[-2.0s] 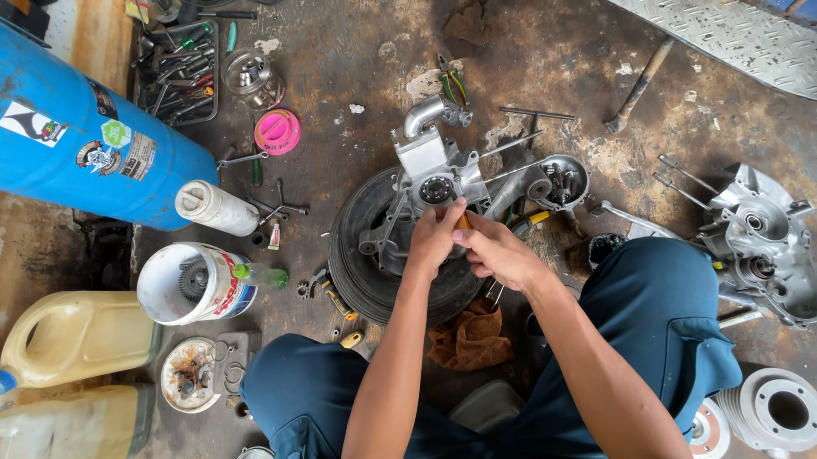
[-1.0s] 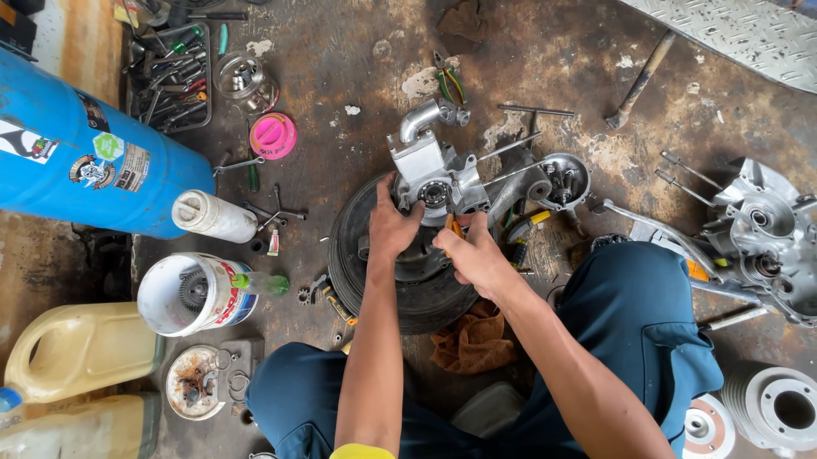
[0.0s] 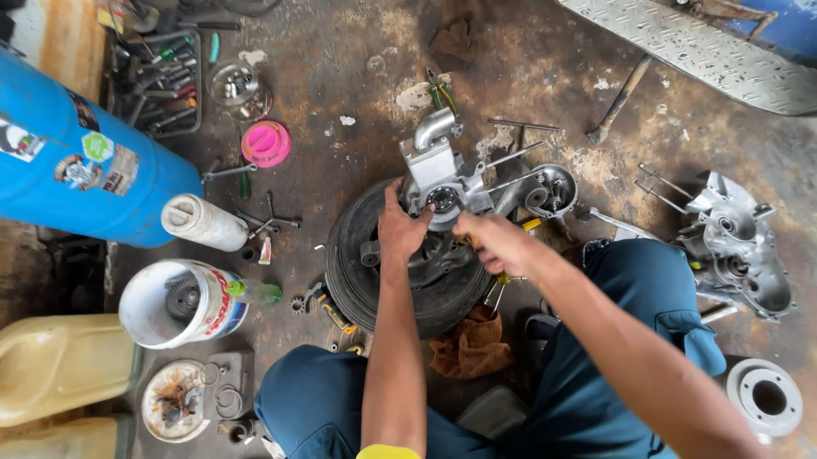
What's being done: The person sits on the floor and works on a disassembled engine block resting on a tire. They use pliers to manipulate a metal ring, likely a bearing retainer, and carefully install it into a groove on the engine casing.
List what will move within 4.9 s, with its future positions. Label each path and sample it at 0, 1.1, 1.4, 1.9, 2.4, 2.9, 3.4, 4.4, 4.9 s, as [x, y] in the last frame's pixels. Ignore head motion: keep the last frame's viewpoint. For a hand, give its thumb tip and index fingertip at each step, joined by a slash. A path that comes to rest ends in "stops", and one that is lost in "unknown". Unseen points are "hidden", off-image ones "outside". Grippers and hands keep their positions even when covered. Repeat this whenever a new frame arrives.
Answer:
orange-handled pliers: [467, 229] [469, 221] [465, 219] [468, 220] [460, 219] [460, 222] [463, 224] [451, 225] [458, 220]
right hand: [450, 228]/[462, 237] [462, 250]/[474, 242] [456, 243]/[479, 234] [458, 240]/[483, 233] [443, 235]/[471, 232] [443, 238]/[472, 231] [446, 236]/[472, 233] [442, 245]/[465, 213] [451, 232]/[473, 209]

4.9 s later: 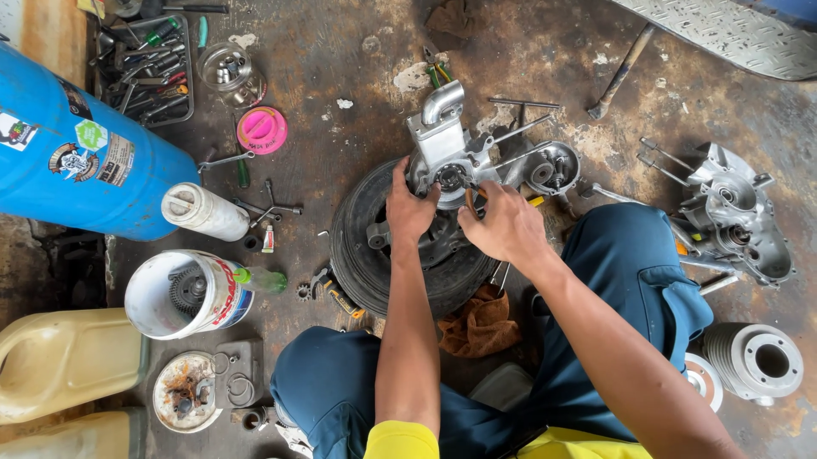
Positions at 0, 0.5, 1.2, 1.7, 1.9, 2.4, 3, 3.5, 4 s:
orange-handled pliers: [470, 200] [473, 191] [488, 212] [485, 207] [478, 200] [476, 200] [474, 198] stops
right hand: [466, 212]/[483, 189] [467, 197]/[475, 204] [490, 224]/[497, 213] [500, 240]/[493, 191] [496, 240]/[488, 195] [485, 243]/[493, 195] [493, 232]/[489, 189] [490, 225]/[485, 188] [487, 222]/[486, 190]

